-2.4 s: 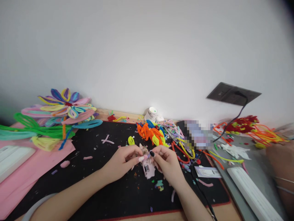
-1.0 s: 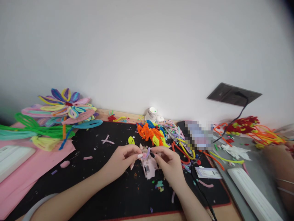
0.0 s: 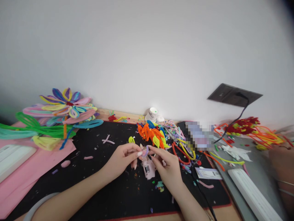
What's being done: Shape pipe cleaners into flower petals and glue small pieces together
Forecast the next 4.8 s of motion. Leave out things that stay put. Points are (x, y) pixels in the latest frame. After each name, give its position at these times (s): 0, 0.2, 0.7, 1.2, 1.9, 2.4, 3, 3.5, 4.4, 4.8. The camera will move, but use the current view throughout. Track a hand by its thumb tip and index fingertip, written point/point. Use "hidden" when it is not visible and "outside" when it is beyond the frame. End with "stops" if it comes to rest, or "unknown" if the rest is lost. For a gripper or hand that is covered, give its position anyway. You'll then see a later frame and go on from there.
small purple and pink pipe cleaner piece: (146, 152) (146, 152) (145, 154) (145, 157) (145, 157) (145, 158) (144, 157) (146, 162) (147, 159) (149, 158)
left hand: (145, 152)/(142, 156) (145, 152)/(141, 156) (145, 156)/(143, 158) (144, 156)/(143, 160) (144, 157)/(142, 161) (144, 157)/(142, 161) (146, 157)/(142, 161) (148, 161)/(143, 166) (147, 157)/(145, 161) (144, 163)/(146, 156)
right hand: (152, 155)/(145, 148) (153, 154)/(147, 148) (153, 154)/(144, 152) (152, 155)/(143, 154) (152, 158)/(143, 156) (151, 158)/(143, 157) (151, 159)/(142, 157) (148, 163)/(143, 163) (149, 160)/(145, 158) (150, 159)/(148, 157)

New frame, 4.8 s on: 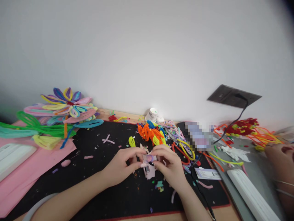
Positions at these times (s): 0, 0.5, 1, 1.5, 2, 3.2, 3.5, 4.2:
small purple and pink pipe cleaner piece: (149, 158) (149, 161) (149, 161) (149, 160) (149, 156) (145, 151) (145, 153) (145, 155)
left hand: (144, 163)/(146, 156) (140, 160)/(147, 162) (141, 160)/(146, 162) (141, 160)/(146, 162) (148, 158)/(146, 159) (145, 152)/(141, 151) (141, 154)/(142, 154) (139, 155)/(143, 154)

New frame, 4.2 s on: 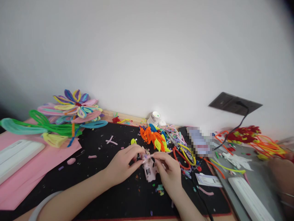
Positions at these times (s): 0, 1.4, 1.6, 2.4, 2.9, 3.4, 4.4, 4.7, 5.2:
small purple and pink pipe cleaner piece: (147, 157) (140, 149) stops
pink hot glue gun: (150, 171) (154, 163) (166, 154) (164, 156) (165, 156) (164, 158) (165, 158) (165, 157) (168, 154)
left hand: (141, 157)/(145, 157) (135, 149)/(139, 149) (134, 148)/(138, 148) (135, 149)/(138, 149) stops
right hand: (156, 157)/(151, 160) (163, 171)/(155, 162) (164, 162)/(161, 162) (159, 163)/(152, 154) (159, 164)/(153, 160) (159, 166)/(157, 167) (160, 165)/(159, 167) (160, 164)/(158, 165) (163, 160)/(163, 163)

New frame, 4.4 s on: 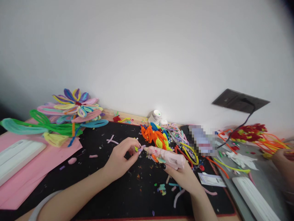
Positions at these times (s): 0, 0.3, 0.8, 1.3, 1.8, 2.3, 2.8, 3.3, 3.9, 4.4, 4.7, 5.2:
small purple and pink pipe cleaner piece: (142, 149) (142, 149) (141, 147) (135, 138) (143, 148) (142, 147) (143, 148) (143, 149) (143, 149) stops
pink hot glue gun: (167, 158) (167, 157) (170, 154) (152, 169) (149, 173) stops
left hand: (136, 150)/(140, 150) (136, 150)/(139, 150) (137, 150)/(139, 149) (139, 141)/(134, 139) (147, 151)/(141, 150) (145, 148)/(141, 149) (145, 149)/(142, 150) (146, 149)/(142, 149) (146, 148)/(142, 150) (146, 149)/(142, 150) (148, 151)/(142, 152) (148, 151)/(142, 151)
right hand: (162, 165)/(161, 167) (162, 164)/(160, 164) (165, 160)/(165, 163) (160, 178)/(154, 162) (155, 163)/(150, 151) (151, 167)/(145, 151) (150, 167)/(145, 150) (150, 168)/(145, 150) (152, 170)/(146, 150) (152, 169)/(147, 150) (152, 168)/(145, 152) (153, 167)/(146, 153)

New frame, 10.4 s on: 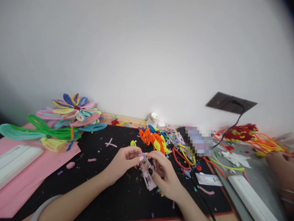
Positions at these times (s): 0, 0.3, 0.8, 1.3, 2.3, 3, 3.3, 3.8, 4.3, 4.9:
small purple and pink pipe cleaner piece: (143, 155) (143, 155) (143, 155) (142, 156) (140, 152) (139, 150) (140, 151) (141, 153) (142, 155) (142, 156)
smartphone: (199, 141) (199, 141) (199, 141) (199, 141) (199, 141) (200, 142) (191, 139) (196, 141) stops
left hand: (147, 158)/(142, 158) (147, 158)/(142, 159) (146, 158)/(142, 158) (146, 159)/(143, 158) (144, 155)/(140, 153) (143, 153)/(138, 152) (144, 155)/(139, 153) (145, 156)/(139, 152) (145, 157)/(141, 152) (145, 159)/(141, 153)
right hand: (151, 170)/(144, 157) (151, 171)/(143, 158) (151, 171)/(144, 159) (150, 170)/(143, 158) (158, 162)/(151, 155) (182, 133)/(179, 133) (188, 123)/(185, 122) (178, 133)/(170, 129) (153, 148)/(153, 150) (151, 152)/(149, 153)

